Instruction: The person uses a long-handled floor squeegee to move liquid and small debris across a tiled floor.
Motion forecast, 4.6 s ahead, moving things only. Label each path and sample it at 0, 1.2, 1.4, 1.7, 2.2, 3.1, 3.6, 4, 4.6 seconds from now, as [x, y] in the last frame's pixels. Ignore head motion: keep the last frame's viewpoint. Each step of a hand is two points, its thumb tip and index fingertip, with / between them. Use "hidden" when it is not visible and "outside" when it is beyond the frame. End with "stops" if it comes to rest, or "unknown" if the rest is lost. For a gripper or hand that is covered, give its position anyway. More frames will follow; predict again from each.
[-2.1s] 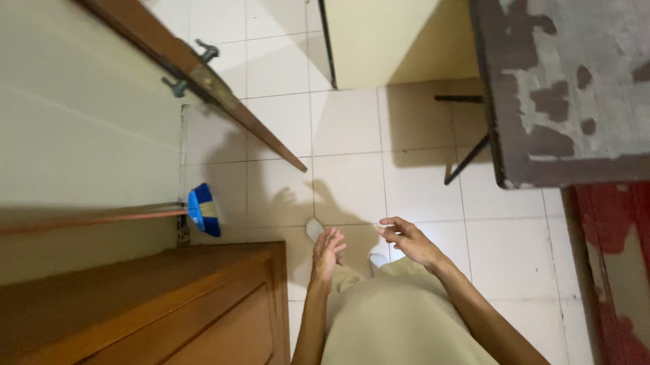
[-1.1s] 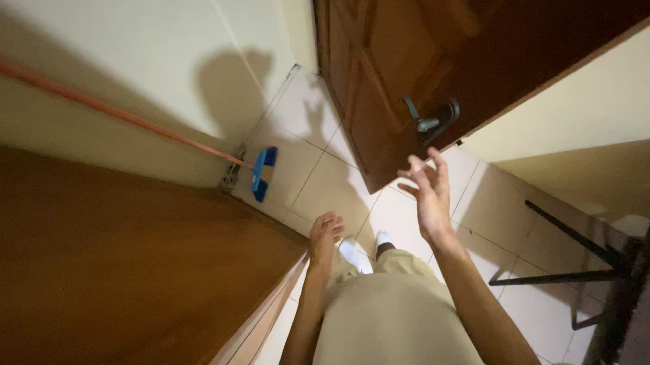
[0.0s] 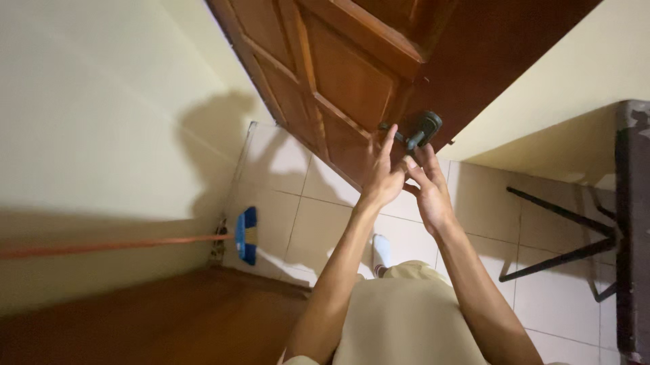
blue broom with long orange handle: [132, 244] [132, 244] [132, 244] [132, 244] [132, 244] [132, 244] [135, 231] [173, 211] [260, 203]
brown paneled wooden door: [350, 66] outside outside [298, 55] stops
left hand: [408, 157]/[393, 123] [460, 76]/[465, 25] [462, 72]/[465, 21] [454, 78]/[438, 32] [306, 193]/[266, 192] [114, 244]/[106, 260] [87, 223]/[85, 224] [139, 206]/[144, 206] [247, 205]/[233, 202]
right hand: [411, 162]/[426, 141] [476, 133]/[476, 129] [478, 135]/[473, 132] [463, 139]/[457, 136] [372, 144]/[364, 146] [223, 190]/[230, 193] [203, 185]/[215, 188] [200, 193]/[210, 197] [250, 210]/[214, 184]

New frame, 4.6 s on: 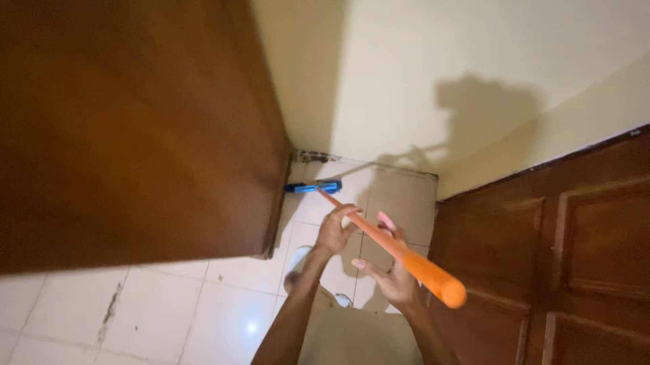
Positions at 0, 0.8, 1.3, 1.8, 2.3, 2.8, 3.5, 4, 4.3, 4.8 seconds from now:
blue broom with long orange handle: [355, 218] [363, 288] [311, 358] outside outside outside outside outside outside outside
left hand: [356, 224]/[358, 209] [368, 311]/[363, 295] outside outside outside outside outside outside outside outside
right hand: [357, 264]/[381, 219] outside outside outside outside outside outside outside outside outside

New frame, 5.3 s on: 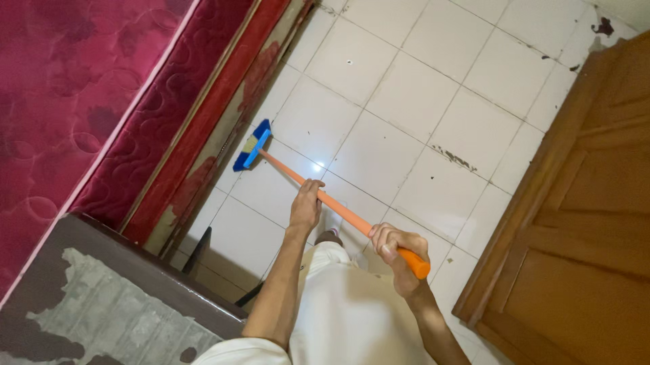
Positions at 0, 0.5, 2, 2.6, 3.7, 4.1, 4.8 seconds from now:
blue broom with long orange handle: [322, 196] [370, 259] [345, 264] [400, 289] [413, 279] [403, 265] [405, 277]
left hand: [317, 198]/[322, 184] [356, 247]/[363, 233] [336, 255]/[345, 241] [389, 277]/[400, 270] [396, 270]/[406, 261] [389, 254]/[398, 246] [390, 263]/[397, 255]
right hand: [385, 246]/[396, 259] [452, 351]/[456, 359] outside outside outside outside outside

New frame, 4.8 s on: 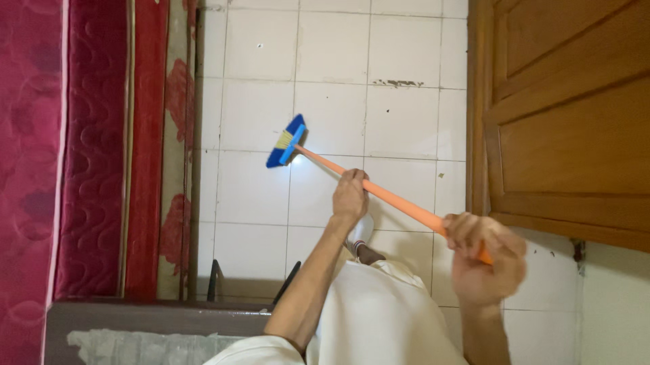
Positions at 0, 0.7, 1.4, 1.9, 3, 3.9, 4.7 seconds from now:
blue broom with long orange handle: [368, 186] [372, 195] [409, 208] [454, 216] [438, 224] [411, 227] [471, 224]
left hand: [363, 188]/[366, 178] [367, 196]/[371, 185] [396, 210]/[401, 201] [434, 216]/[440, 205] [412, 219]/[418, 210] [389, 222]/[389, 213] [449, 218]/[448, 211]
right hand: [500, 239]/[479, 258] [547, 290]/[513, 298] [559, 301]/[531, 306] outside/[631, 343] [585, 318]/[575, 328] [582, 313]/[551, 322] outside

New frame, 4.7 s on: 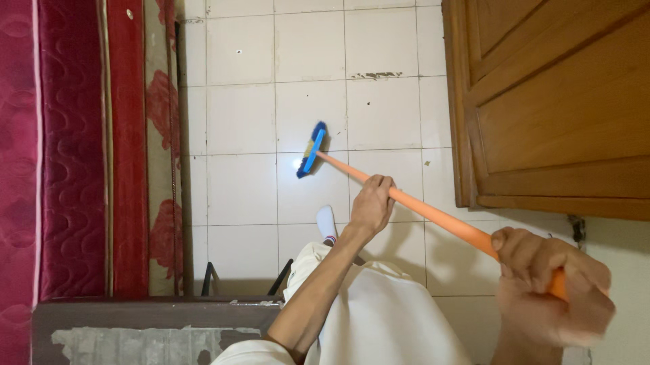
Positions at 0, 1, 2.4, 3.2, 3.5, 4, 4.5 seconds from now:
blue broom with long orange handle: [394, 194] [343, 217] [338, 194] [314, 184] [303, 181] [375, 183] [308, 160]
left hand: [392, 194]/[390, 187] [349, 218]/[346, 212] [347, 197]/[344, 188] [319, 187]/[321, 179] [312, 188]/[312, 180] [384, 190]/[382, 182] [323, 170]/[323, 159]
right hand: [563, 271]/[547, 294] [486, 250]/[466, 273] [482, 261]/[467, 282] [428, 247]/[416, 258] [405, 223]/[388, 240] [594, 282]/[536, 302] [460, 228]/[432, 244]

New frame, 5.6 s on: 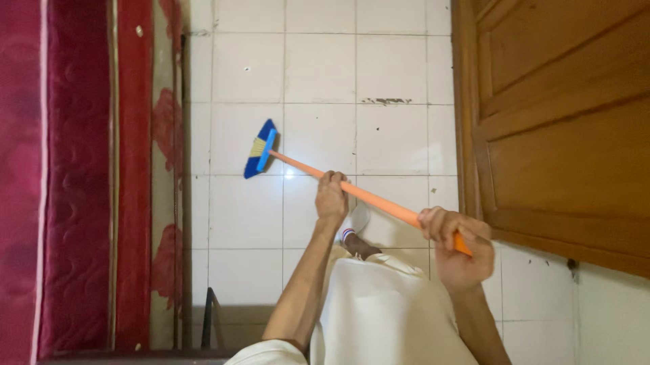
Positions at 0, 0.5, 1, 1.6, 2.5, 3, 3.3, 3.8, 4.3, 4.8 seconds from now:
blue broom with long orange handle: [346, 187] [435, 168] [431, 166] [362, 160] [448, 142] [318, 133] [240, 137] [208, 123] [258, 99] [214, 90]
left hand: [345, 185]/[344, 179] [424, 178]/[428, 168] [421, 175]/[421, 162] [347, 173]/[348, 160] [433, 154]/[433, 143] [322, 142]/[318, 139] [255, 143]/[251, 142] [231, 133]/[232, 131] [280, 116]/[282, 109] [246, 106]/[244, 102]
right hand: [469, 235]/[453, 247] [613, 244]/[582, 262] outside/[614, 246] [482, 196]/[470, 206] [649, 218]/[609, 234] [444, 175]/[431, 188] [324, 157]/[324, 173] [244, 136]/[255, 155] [311, 142]/[305, 163] [275, 118]/[270, 145]

